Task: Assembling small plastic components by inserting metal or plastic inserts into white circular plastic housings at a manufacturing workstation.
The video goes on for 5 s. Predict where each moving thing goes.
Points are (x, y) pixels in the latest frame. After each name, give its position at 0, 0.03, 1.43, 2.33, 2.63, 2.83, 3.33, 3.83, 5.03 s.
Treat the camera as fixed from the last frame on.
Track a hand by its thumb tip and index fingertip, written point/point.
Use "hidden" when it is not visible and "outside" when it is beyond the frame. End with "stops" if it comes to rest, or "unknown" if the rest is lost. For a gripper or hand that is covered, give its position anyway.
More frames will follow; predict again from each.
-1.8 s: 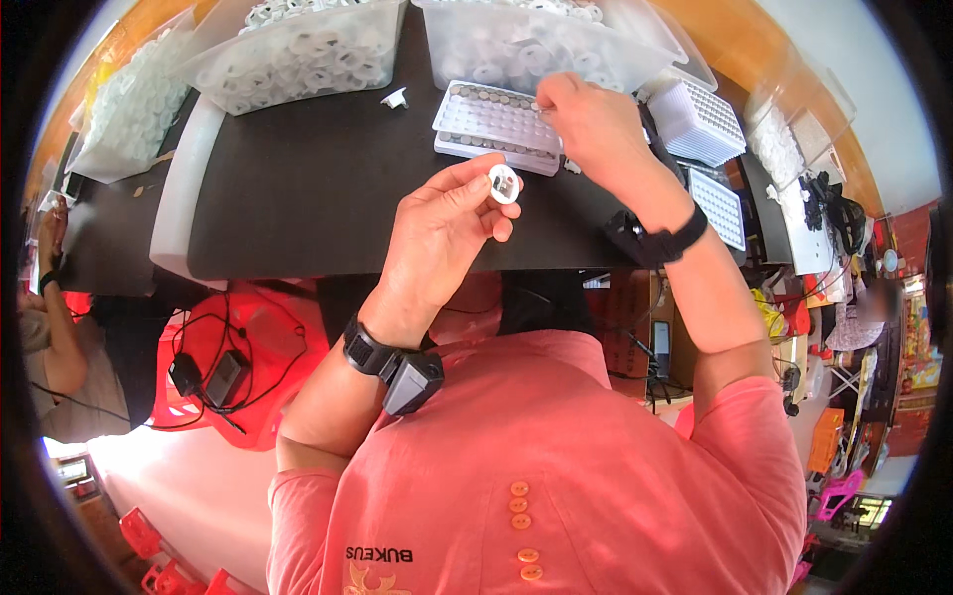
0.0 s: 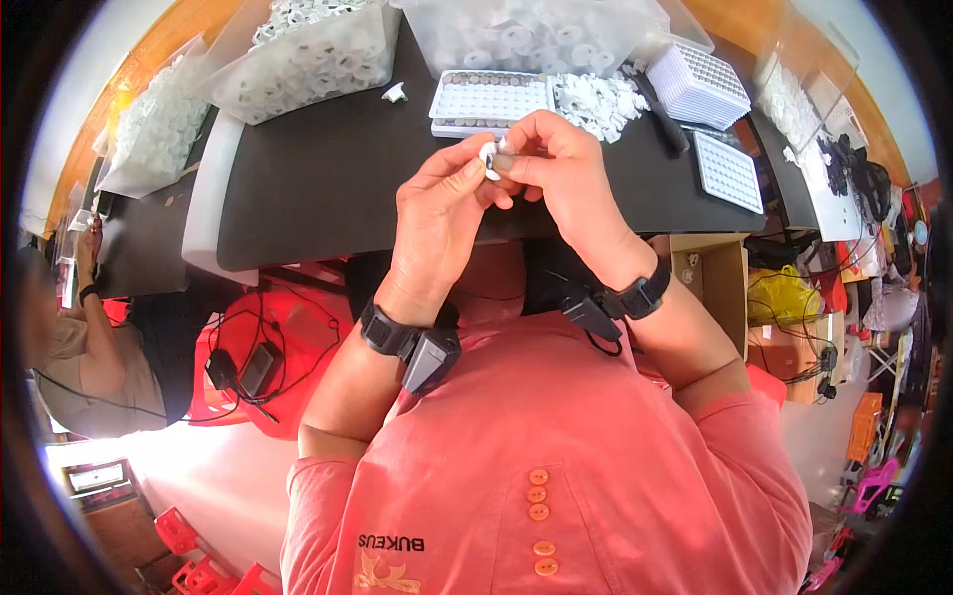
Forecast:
left hand: (472, 158)/(489, 139) (475, 161)/(490, 140) (495, 181)/(503, 150) (485, 178)/(496, 149) stops
right hand: (501, 158)/(507, 154) (504, 162)/(509, 156) (590, 148)/(581, 135) (602, 155)/(599, 144) (605, 160)/(605, 149) (610, 165)/(610, 154) (619, 170)/(619, 162) (615, 171)/(619, 159) (597, 177)/(595, 170)

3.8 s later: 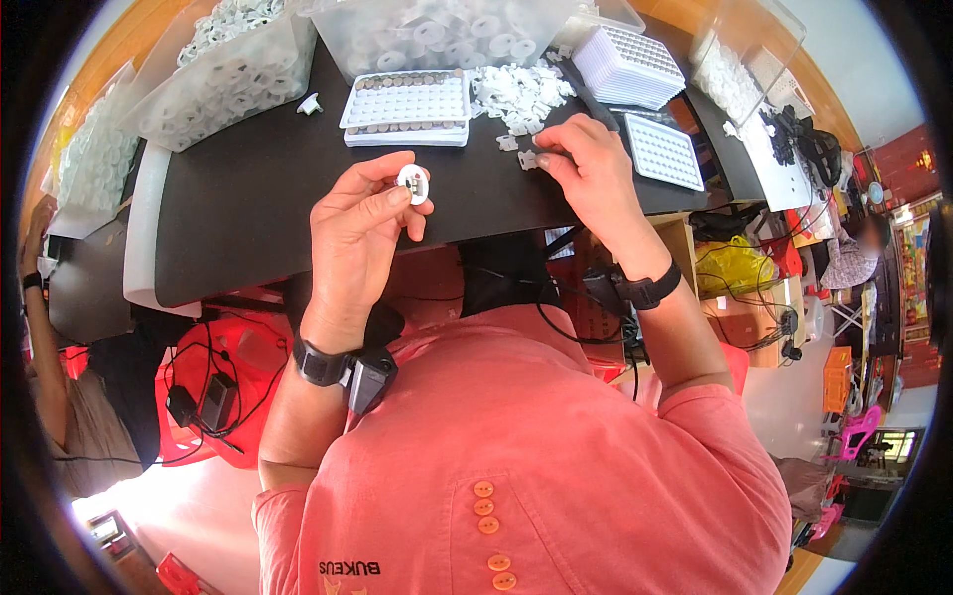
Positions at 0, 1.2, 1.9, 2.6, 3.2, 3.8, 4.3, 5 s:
white round plastic housing: (412, 184) (414, 184) (400, 172) (392, 172) (395, 172) (398, 176) (403, 181) hidden
small white plastic cover: (527, 159) (501, 167) (506, 205) (394, 162) (395, 164) (397, 168) hidden hidden
left hand: (399, 191)/(410, 157) (398, 190)/(410, 154) (373, 173)/(393, 149) (368, 168)/(395, 146) (372, 169)/(395, 148) (374, 174)/(399, 152) (384, 174)/(403, 158) (320, 118)/(305, 102)
right hand: (541, 163)/(545, 151) (522, 171)/(519, 165) (512, 215)/(513, 205) (404, 163)/(404, 161) (404, 165)/(406, 169) (409, 169)/(415, 172) (402, 172)/(398, 148) outside

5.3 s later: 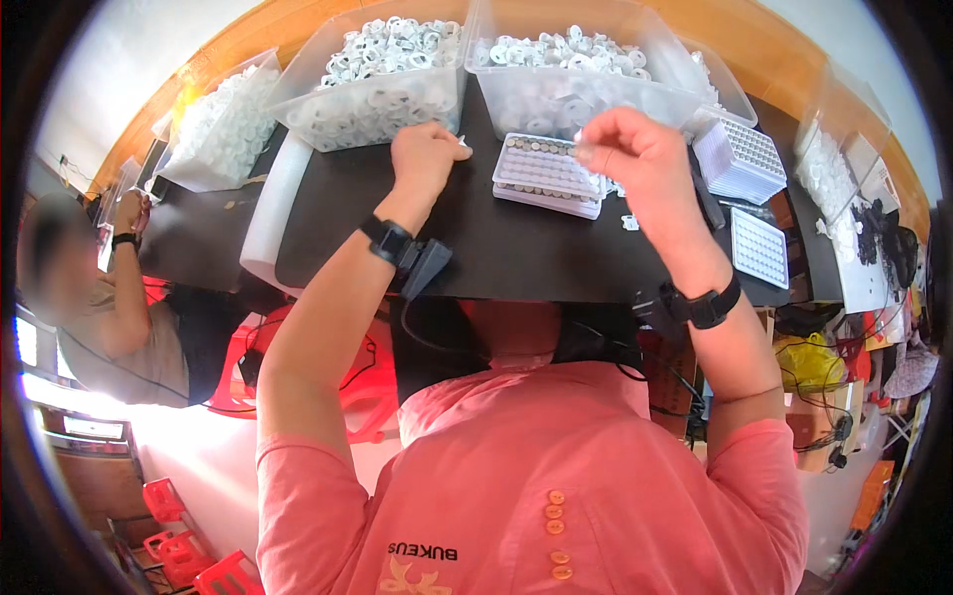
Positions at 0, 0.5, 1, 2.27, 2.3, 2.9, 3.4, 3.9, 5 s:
white round plastic housing: (460, 143) (519, 200) (519, 210) (545, 211) (547, 211) (559, 213) (557, 209) (544, 220) (538, 225)
left hand: (464, 153)/(454, 146) (517, 216)/(514, 191) (500, 206)/(528, 197) (536, 209)/(559, 191) (537, 209)/(560, 189) (550, 212)/(564, 184) (547, 210)/(568, 191) (532, 214)/(556, 205) (526, 217)/(534, 209)
right hand: (582, 153)/(585, 142) (532, 189)/(530, 168) (541, 198)/(533, 176) (607, 197)/(599, 194) (605, 200)/(597, 196) (614, 150)/(608, 140) (618, 157)/(617, 145) (567, 223)/(572, 220) (553, 233)/(555, 225)

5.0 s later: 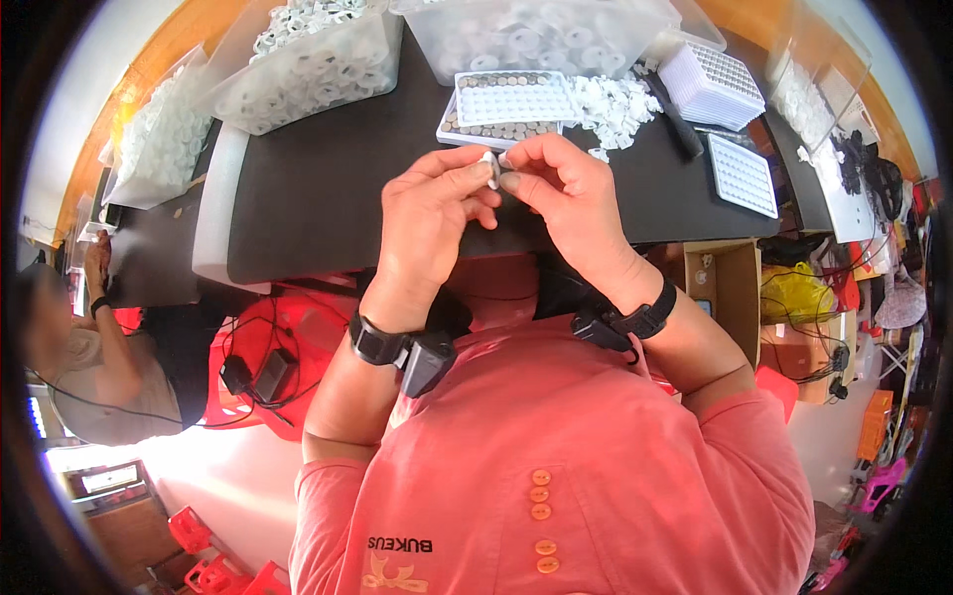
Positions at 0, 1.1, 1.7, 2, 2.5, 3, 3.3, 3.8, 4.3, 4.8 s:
white round plastic housing: (490, 170) (440, 165) (471, 164) (473, 170) (473, 169) (480, 175) (475, 174) (467, 175) (465, 171) (472, 176)
left hand: (478, 164)/(486, 154) (441, 175)/(439, 154) (453, 165)/(469, 147) (455, 169)/(471, 152) (453, 169)/(470, 154) (462, 172)/(477, 158) (457, 170)/(475, 158) (446, 168)/(469, 156) (447, 168)/(467, 154) (455, 172)/(473, 158)
right hand: (512, 178)/(513, 168) (512, 180)/(506, 173) (499, 162)/(492, 155) (487, 171)/(489, 164) (487, 180)/(486, 177) (488, 185)/(496, 179) (487, 175)/(494, 168) (476, 180)/(486, 170) (477, 174)/(486, 167) (483, 177)/(495, 171)

